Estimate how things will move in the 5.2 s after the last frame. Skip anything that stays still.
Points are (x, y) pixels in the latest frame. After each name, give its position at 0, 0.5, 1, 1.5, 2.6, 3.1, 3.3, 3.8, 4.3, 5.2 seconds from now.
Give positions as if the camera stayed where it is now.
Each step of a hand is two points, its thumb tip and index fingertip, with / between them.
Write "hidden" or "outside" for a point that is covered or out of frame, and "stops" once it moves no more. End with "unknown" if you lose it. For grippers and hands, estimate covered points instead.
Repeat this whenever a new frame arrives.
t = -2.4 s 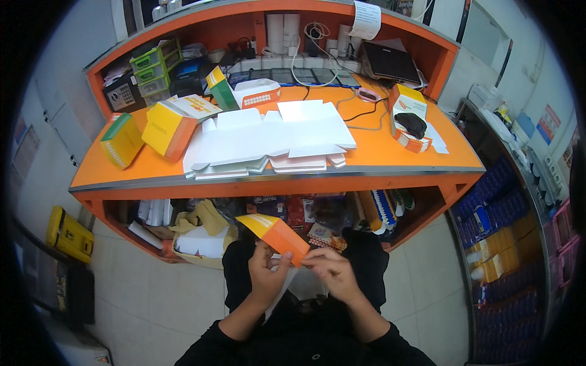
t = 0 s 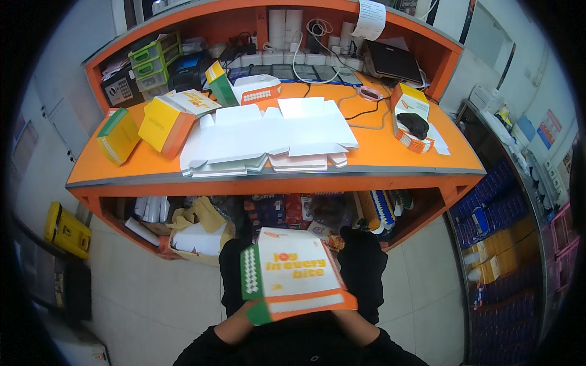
printed cardboard takeaway box: (295, 271) (270, 274) (260, 266) (293, 247) (283, 266) (282, 251) (285, 252) (273, 263) (262, 268) (260, 255)
right hand: (306, 268)/(305, 249) (313, 262)/(313, 259) (304, 271)/(301, 261) (302, 271)/(296, 250) (307, 264)/(309, 259) (294, 273)/(290, 262) (344, 242)/(324, 243) (299, 277)/(298, 275) (301, 278)/(301, 273) (299, 274)/(308, 249)

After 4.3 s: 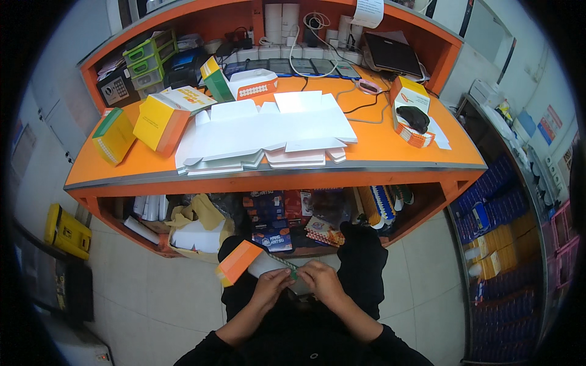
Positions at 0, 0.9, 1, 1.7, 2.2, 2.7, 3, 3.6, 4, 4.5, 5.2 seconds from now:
printed cardboard takeaway box: (261, 265) (258, 252) (300, 260) (297, 282) (300, 264) (383, 95) (384, 101) stops
printed cardboard takeaway box: (266, 127) (266, 127) (266, 127) (266, 127) (266, 127) (266, 127) (261, 122) (246, 104) (279, 240) (283, 247) (279, 254)
left hand: (286, 272)/(292, 271) (276, 253)/(279, 249) (275, 249)/(282, 246) (290, 250)/(284, 252) (278, 262)/(278, 235) (309, 142)/(305, 129) (313, 137)/(304, 137) (241, 174)/(254, 148) (281, 269)/(296, 245) (290, 252)/(286, 248) (297, 256)/(292, 245)
right hand: (301, 275)/(300, 270) (299, 272)/(307, 246) (310, 261)/(334, 234) (314, 262)/(310, 257) (328, 269)/(325, 261) (411, 142)/(397, 135) (365, 150)/(353, 141) (302, 219)/(317, 150) (297, 257)/(298, 224) (312, 251)/(311, 242) (307, 256)/(305, 245)

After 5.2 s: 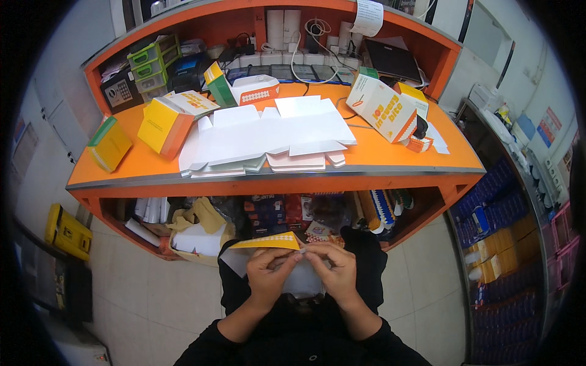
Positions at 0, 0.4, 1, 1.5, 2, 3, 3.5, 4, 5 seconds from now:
printed cardboard takeaway box: (279, 256) (277, 258) (278, 251) (275, 263) (281, 245) (251, 274) (255, 284) (265, 261) (271, 280)
left hand: (297, 258)/(292, 247) (310, 275)/(303, 238) (300, 261)/(300, 253) (298, 262)/(297, 253) (300, 290)/(307, 282) (291, 271)/(282, 261) (291, 272)/(285, 257) (291, 270)/(283, 257) (298, 277)/(296, 265)
right hand: (306, 258)/(305, 247) (310, 258)/(313, 227) (308, 260)/(310, 253) (303, 260)/(301, 253) (341, 241)/(319, 239) (297, 272)/(301, 266) (303, 269)/(302, 265) (297, 271)/(294, 246) (305, 268)/(304, 261)

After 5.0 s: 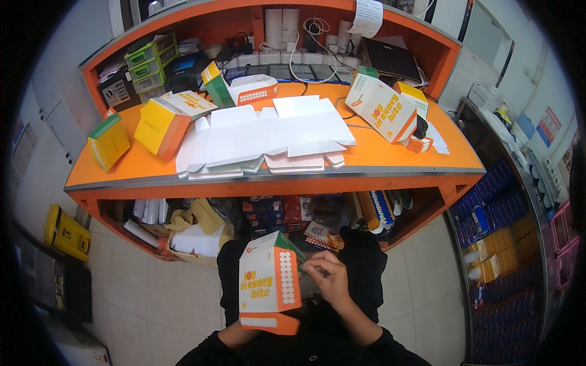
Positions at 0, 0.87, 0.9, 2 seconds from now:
printed cardboard takeaway box: (270, 282) (308, 263) (310, 265) (272, 276)
left hand: (297, 279)/(295, 267) (280, 278)/(284, 271) (279, 276)/(283, 270) (292, 273)/(289, 263)

